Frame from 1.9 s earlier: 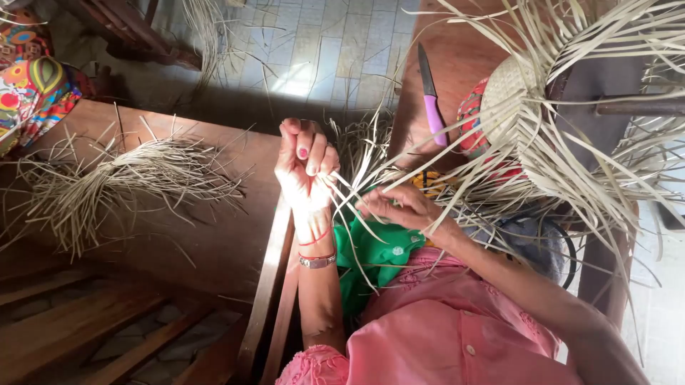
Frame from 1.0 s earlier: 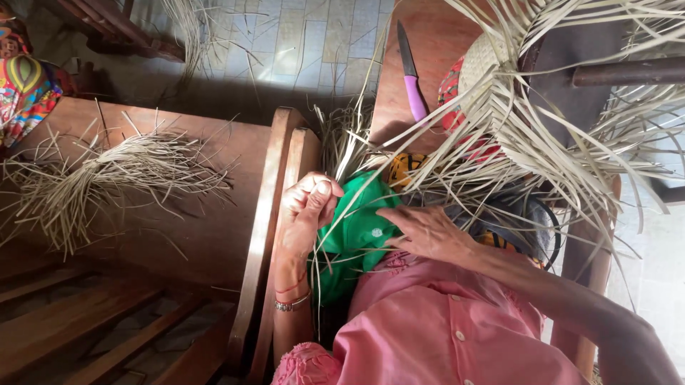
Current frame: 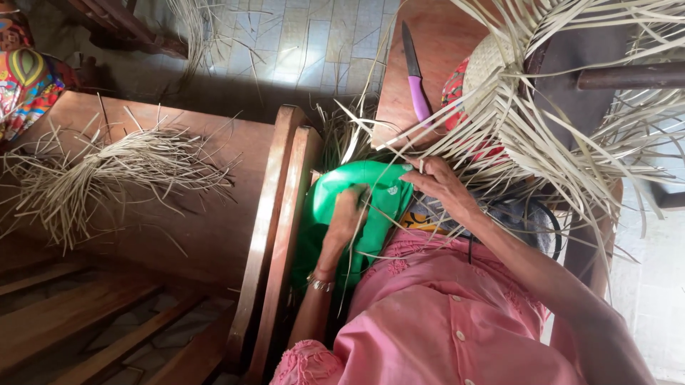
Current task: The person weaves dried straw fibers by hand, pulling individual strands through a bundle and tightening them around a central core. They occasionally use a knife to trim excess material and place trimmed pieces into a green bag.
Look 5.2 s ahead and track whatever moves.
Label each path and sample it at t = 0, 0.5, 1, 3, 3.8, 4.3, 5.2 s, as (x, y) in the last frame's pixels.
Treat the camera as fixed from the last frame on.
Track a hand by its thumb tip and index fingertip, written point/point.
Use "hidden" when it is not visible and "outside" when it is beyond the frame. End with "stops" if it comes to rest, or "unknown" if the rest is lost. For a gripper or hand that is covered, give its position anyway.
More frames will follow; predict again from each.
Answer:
partly woven straw piece: (505, 80) (505, 80) (505, 80) (505, 80) (517, 81) (506, 94) (524, 84)
single straw strand: hidden hidden (386, 248) (404, 128) (536, 82) (497, 79) hidden
left hand: (369, 194)/(371, 200) (366, 182)/(365, 184) (391, 220)/(396, 213) (489, 106)/(477, 94) (510, 50)/(505, 58) (496, 89)/(494, 84) (500, 75)/(502, 71)
right hand: (408, 176)/(411, 181) (409, 192)/(407, 175) (448, 218)/(438, 239) outside (581, 48)/(551, 45) (523, 78)/(526, 80) (536, 67)/(539, 61)

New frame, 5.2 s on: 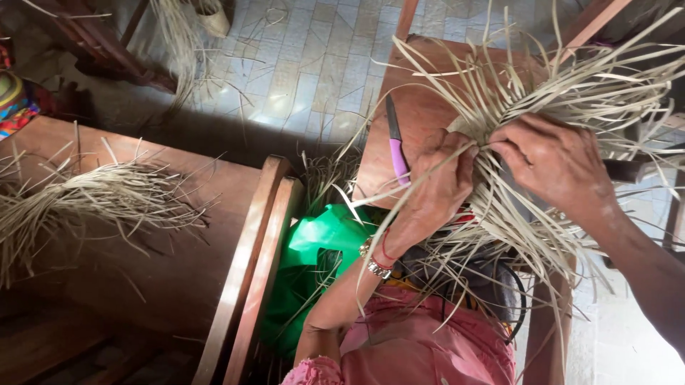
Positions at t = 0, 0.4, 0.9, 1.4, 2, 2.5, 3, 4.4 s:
left hand: (467, 150)/(469, 147) (461, 148)/(455, 157) (459, 149)/(458, 154) (463, 148)/(467, 153) (462, 147)/(473, 147) (471, 140)/(476, 144) (470, 144)/(480, 139) (486, 134)/(479, 139)
right hand: (496, 146)/(499, 141) (517, 153)/(512, 121) (491, 153)/(467, 126) (495, 154)/(473, 151) (484, 143)/(486, 146) (505, 129)/(490, 131) (493, 128)/(485, 105) (505, 132)/(503, 125)

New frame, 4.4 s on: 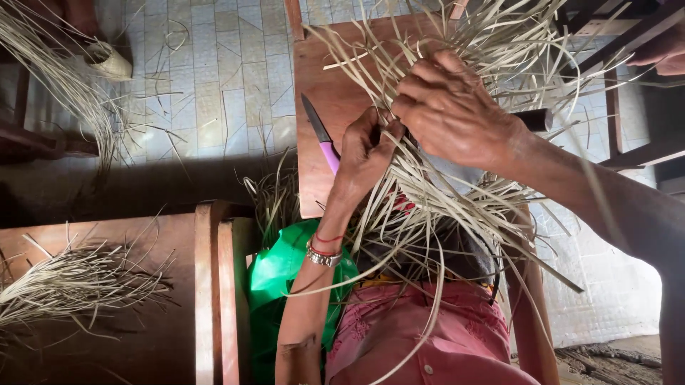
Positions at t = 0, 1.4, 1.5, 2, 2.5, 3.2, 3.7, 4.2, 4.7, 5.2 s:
purple-handled knife: (323, 137) (323, 137) (323, 137) (323, 137) (323, 137) (316, 167) (384, 251) (454, 275) (473, 273) (486, 262)
left hand: (394, 127)/(388, 135) (400, 111)/(391, 128) (389, 98)/(381, 115) (263, 70)/(269, 89) (323, 158)/(322, 166) (318, 166)/(314, 162) (400, 280)/(398, 270) (432, 266)/(414, 201) (392, 193)/(342, 154) (423, 193)/(430, 138)
right hand: (414, 116)/(410, 110) (407, 197)/(405, 192) (427, 207)/(433, 209) (572, 230)/(572, 223) (425, 362)/(416, 353) (415, 330)/(405, 325) (415, 306)/(411, 256) (479, 311)/(456, 286) (493, 306)/(475, 292) (497, 289)/(481, 280)

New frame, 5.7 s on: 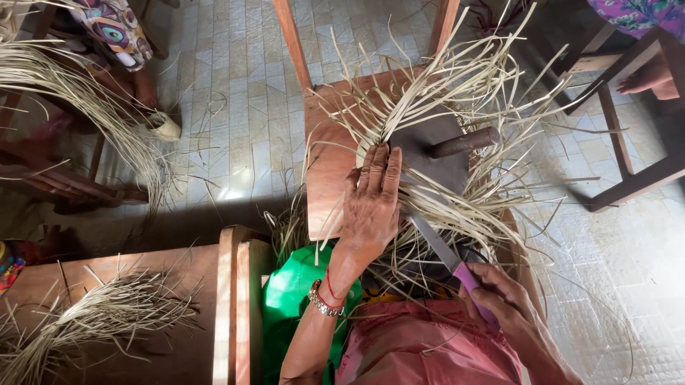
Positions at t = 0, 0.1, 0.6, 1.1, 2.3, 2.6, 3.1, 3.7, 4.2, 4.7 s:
purple-handled knife: (455, 265) (456, 258) (487, 215) (536, 202) (544, 175) (557, 170) (547, 173) (530, 210) (451, 218) (323, 315)
partly woven straw piece: (381, 158) (380, 157) (388, 159) (389, 166) (388, 166) (389, 162) (386, 161) (384, 173) stops
bunch of straw offcuts: hidden hidden hidden hidden (588, 182) (618, 171) (612, 165) (564, 198) (540, 231) (324, 292)
left hand: (396, 196)/(396, 151) (404, 203)/(398, 151) (429, 192)/(428, 166) (512, 183)/(493, 190) (521, 207)/(518, 201) (518, 190)/(523, 198) (520, 192)/(522, 201) (498, 194)/(499, 205) (452, 262)/(412, 215) (294, 287)/(273, 263)
right hand: (472, 290)/(459, 280) (474, 285)/(461, 272) (504, 258)/(494, 255) (526, 239)/(522, 221) (547, 186)/(531, 207) (544, 192)/(533, 218) (543, 187)/(525, 204) (533, 240)/(527, 272) (471, 240)/(472, 245) (340, 315)/(350, 311)

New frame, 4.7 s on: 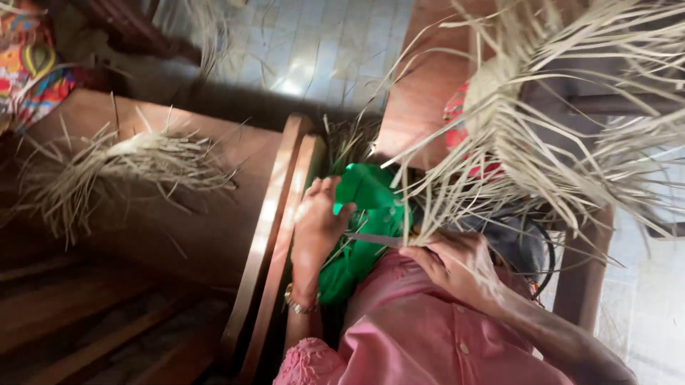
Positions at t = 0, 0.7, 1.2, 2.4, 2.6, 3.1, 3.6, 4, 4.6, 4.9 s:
purple-handled knife: (389, 242) hidden hidden hidden hidden hidden (403, 260) (406, 266) stops
green bag: (362, 227) (329, 236) (330, 232) (333, 235) (341, 233) (349, 232) (348, 233) (337, 225) stops
bunch of straw offcuts: (409, 219) (326, 230) (288, 268) (327, 244) (332, 244) (344, 245) hidden hidden hidden hidden
single straw strand: hidden hidden hidden hidden hidden hidden hidden (328, 266) (321, 255) (339, 257)
left hand: (350, 206)/(335, 177) (304, 201)/(304, 187) (305, 197)/(306, 189) (320, 214)/(305, 202) (331, 235)/(324, 233) (326, 241)/(322, 238) (329, 255)/(327, 248) (324, 255)/(321, 250) (328, 246)/(329, 249) (341, 253)/(339, 252)
right hand: (406, 247)/(416, 246) (342, 237)/(351, 230) (322, 254)/(329, 247) (381, 229)/(373, 225) (384, 227)/(377, 224) (418, 269)/(418, 264) (418, 264)/(423, 264) (420, 262)/(422, 262) (422, 263)/(421, 261) (425, 266)/(415, 255)

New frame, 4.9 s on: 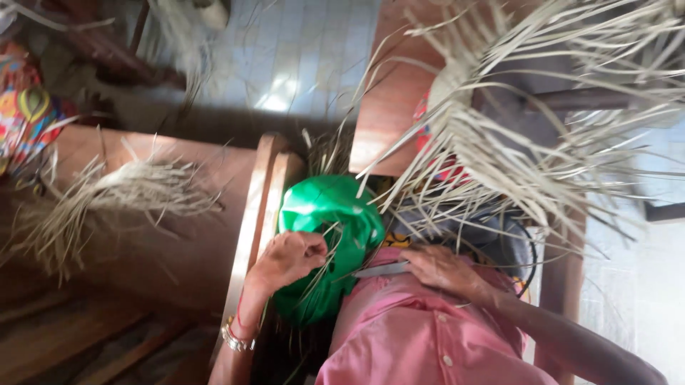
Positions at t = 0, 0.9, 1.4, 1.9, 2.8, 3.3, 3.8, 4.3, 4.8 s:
purple-handled knife: (390, 268) (406, 262) (406, 262) (406, 262) (406, 262) hidden hidden hidden hidden
left hand: (323, 258)/(321, 257) (456, 80)/(451, 93) (482, 76)/(464, 91) (464, 77)/(462, 87) (466, 71)/(460, 87) (466, 75)/(446, 85) (455, 73)/(441, 84) (465, 71)/(439, 89) (450, 87)/(446, 92)
right hand: (409, 269)/(400, 258) (467, 103)/(462, 88) (489, 129)/(488, 126) (482, 78)/(473, 66) (469, 103)/(471, 101) (536, 131)/(520, 99) (472, 132)/(452, 96) (436, 145)/(446, 132) (502, 126)/(504, 76)

